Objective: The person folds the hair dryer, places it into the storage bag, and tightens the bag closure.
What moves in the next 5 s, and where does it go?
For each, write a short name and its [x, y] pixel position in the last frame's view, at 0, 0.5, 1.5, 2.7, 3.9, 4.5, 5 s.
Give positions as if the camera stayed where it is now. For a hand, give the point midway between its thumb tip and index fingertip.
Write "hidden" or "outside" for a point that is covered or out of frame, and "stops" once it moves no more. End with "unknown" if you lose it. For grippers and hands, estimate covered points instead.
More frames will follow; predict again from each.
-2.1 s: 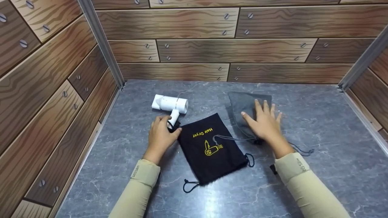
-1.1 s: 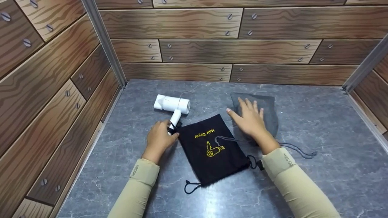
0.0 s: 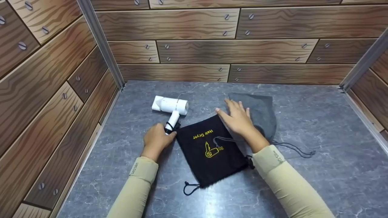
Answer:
white folding hair dryer: [172, 109] [172, 109] [173, 109] [186, 105] [207, 107] [212, 105] [219, 107]
left hand: [177, 135] [178, 135] [176, 134] [185, 131] [197, 129] [196, 124] [202, 126]
right hand: [226, 107] [222, 108] [214, 111] [211, 108] [218, 105] [223, 104] [229, 106]

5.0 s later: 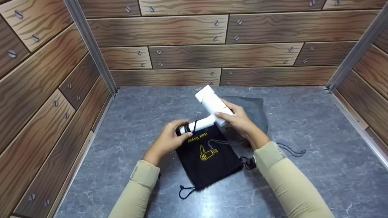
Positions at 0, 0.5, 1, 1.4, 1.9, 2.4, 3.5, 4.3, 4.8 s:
white folding hair dryer: [212, 110] [210, 119] [214, 119] [220, 121] [222, 125] [233, 116] [235, 116] [236, 115] [238, 122]
black drawstring bag with yellow print: [207, 154] [207, 154] [207, 154] [207, 154] [207, 154] [207, 154] [205, 151] [201, 140] [201, 137]
left hand: [196, 129] [198, 133] [201, 130] [209, 135] [208, 133] [213, 145] [221, 177] [214, 143] [209, 134]
right hand: [222, 109] [223, 118] [226, 117] [232, 122] [233, 125] [245, 117] [248, 117] [250, 115] [253, 121]

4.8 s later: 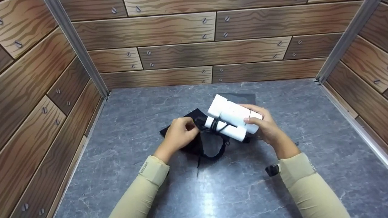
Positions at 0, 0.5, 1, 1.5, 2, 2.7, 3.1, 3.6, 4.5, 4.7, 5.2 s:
white folding hair dryer: [230, 119] [234, 122] [233, 124] [228, 123] [225, 127] [221, 130] [220, 129] [219, 127] [215, 131] stops
black drawstring bag with yellow print: [195, 136] [193, 135] [193, 134] [192, 131] [191, 131] [190, 128] [186, 126] [184, 125] [180, 127] [178, 127] [177, 124]
right hand: [245, 116] [247, 120] [246, 122] [241, 124] [237, 130] [232, 135] [231, 134] [229, 133] [216, 134] stops

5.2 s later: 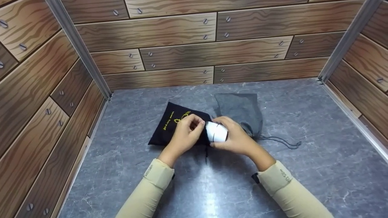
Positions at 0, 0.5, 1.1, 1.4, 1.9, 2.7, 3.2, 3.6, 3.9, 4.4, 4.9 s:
white folding hair dryer: [215, 131] [214, 133] [211, 134] [212, 134] [209, 138] [211, 143] [210, 143] [210, 143] [210, 143] [211, 132] [213, 126]
black drawstring bag with yellow print: [179, 125] [179, 122] [184, 116] [192, 114] [202, 117] [203, 122] [203, 122] [203, 121] [203, 121] [203, 118] [202, 117]
left hand: [209, 126] [209, 127] [210, 129] [211, 129] [200, 139] [195, 148] [193, 149] [193, 148] [192, 146] [184, 133] [182, 131]
right hand: [217, 135] [220, 139] [213, 133] [215, 134] [222, 134] [227, 140] [231, 147] [233, 147] [234, 145] [242, 134] [250, 126]

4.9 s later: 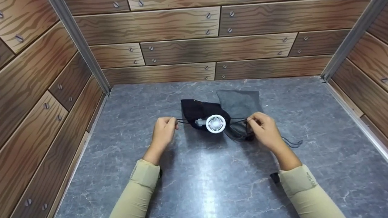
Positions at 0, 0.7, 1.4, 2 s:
white folding hair dryer: [215, 124] [214, 132] [209, 138] [210, 132]
right hand: [252, 124] [244, 133] [237, 147] [247, 133]

